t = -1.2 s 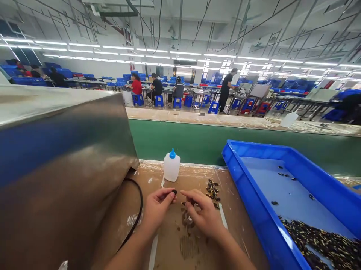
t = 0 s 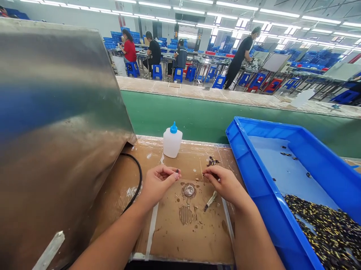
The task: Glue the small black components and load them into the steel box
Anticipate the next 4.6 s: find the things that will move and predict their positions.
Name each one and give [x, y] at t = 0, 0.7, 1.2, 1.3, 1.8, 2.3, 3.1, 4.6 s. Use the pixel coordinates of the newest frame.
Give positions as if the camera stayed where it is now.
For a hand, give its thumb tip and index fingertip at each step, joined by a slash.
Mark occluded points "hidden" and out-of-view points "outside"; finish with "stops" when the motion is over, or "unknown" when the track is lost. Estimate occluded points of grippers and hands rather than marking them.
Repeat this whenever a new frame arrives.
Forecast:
small black oval shell piece: [178, 172] [168, 162] [166, 162] [165, 160] [168, 163] [173, 167] stops
small black and gold component: [204, 174] [200, 177] [198, 178] [197, 178] [197, 179] [196, 178] [195, 186] [191, 186]
left hand: [181, 174]/[174, 177] [171, 165]/[167, 168] [169, 164]/[166, 166] [168, 163]/[165, 165] [172, 167]/[168, 166] [176, 171]/[173, 171] stops
right hand: [206, 173]/[202, 175] [200, 174]/[199, 176] [200, 176]/[198, 175] [199, 175]/[196, 176] [198, 175]/[197, 178] [197, 175]/[196, 177] [196, 185]/[195, 188] [196, 186]/[190, 187]

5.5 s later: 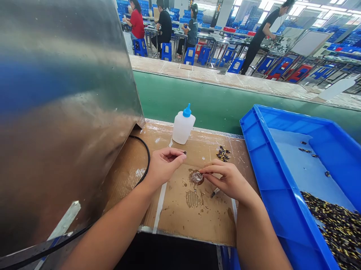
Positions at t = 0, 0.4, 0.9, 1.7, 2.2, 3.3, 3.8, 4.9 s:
small black oval shell piece: [184, 152] [184, 154] [187, 159] [193, 165] [194, 165] [196, 163] stops
small black and gold component: [199, 173] [200, 172] [206, 169] [200, 168] [198, 167] [198, 165] stops
left hand: [187, 157]/[183, 156] [186, 157]/[181, 157] [188, 161]/[182, 161] [196, 168]/[191, 166] [196, 169]/[192, 166] [195, 168]/[197, 166] [195, 164]/[196, 159] [196, 166]/[197, 163]
right hand: [205, 173]/[199, 173] [206, 173]/[200, 173] [208, 171]/[208, 171] [201, 173]/[201, 170] [200, 173]/[200, 170] [200, 169]/[200, 168] [203, 166]/[199, 163] [199, 169]/[197, 166]

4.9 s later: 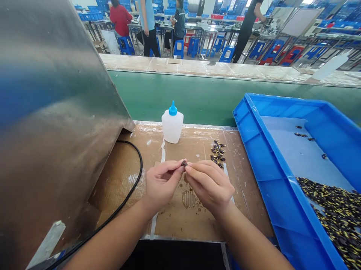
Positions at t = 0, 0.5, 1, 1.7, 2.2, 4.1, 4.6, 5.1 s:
left hand: [185, 168]/[187, 164] [186, 169]/[188, 161] [185, 167]/[186, 160] [180, 163]/[184, 163] [181, 162]/[184, 170] [176, 157]/[177, 152] [179, 159]/[180, 154] [181, 162]/[181, 155]
right hand: [189, 171]/[184, 169] [192, 169]/[187, 167] [193, 166]/[189, 163] [188, 170]/[182, 168] [187, 169]/[183, 165] unknown

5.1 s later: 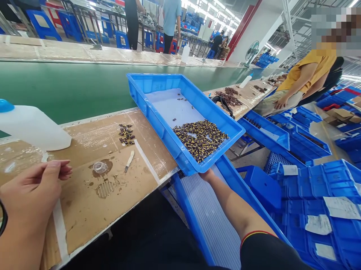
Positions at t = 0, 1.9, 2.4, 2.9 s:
right hand: [195, 171]/[196, 167] [189, 175]/[190, 176] [197, 171]/[198, 168] [194, 171]/[195, 167]

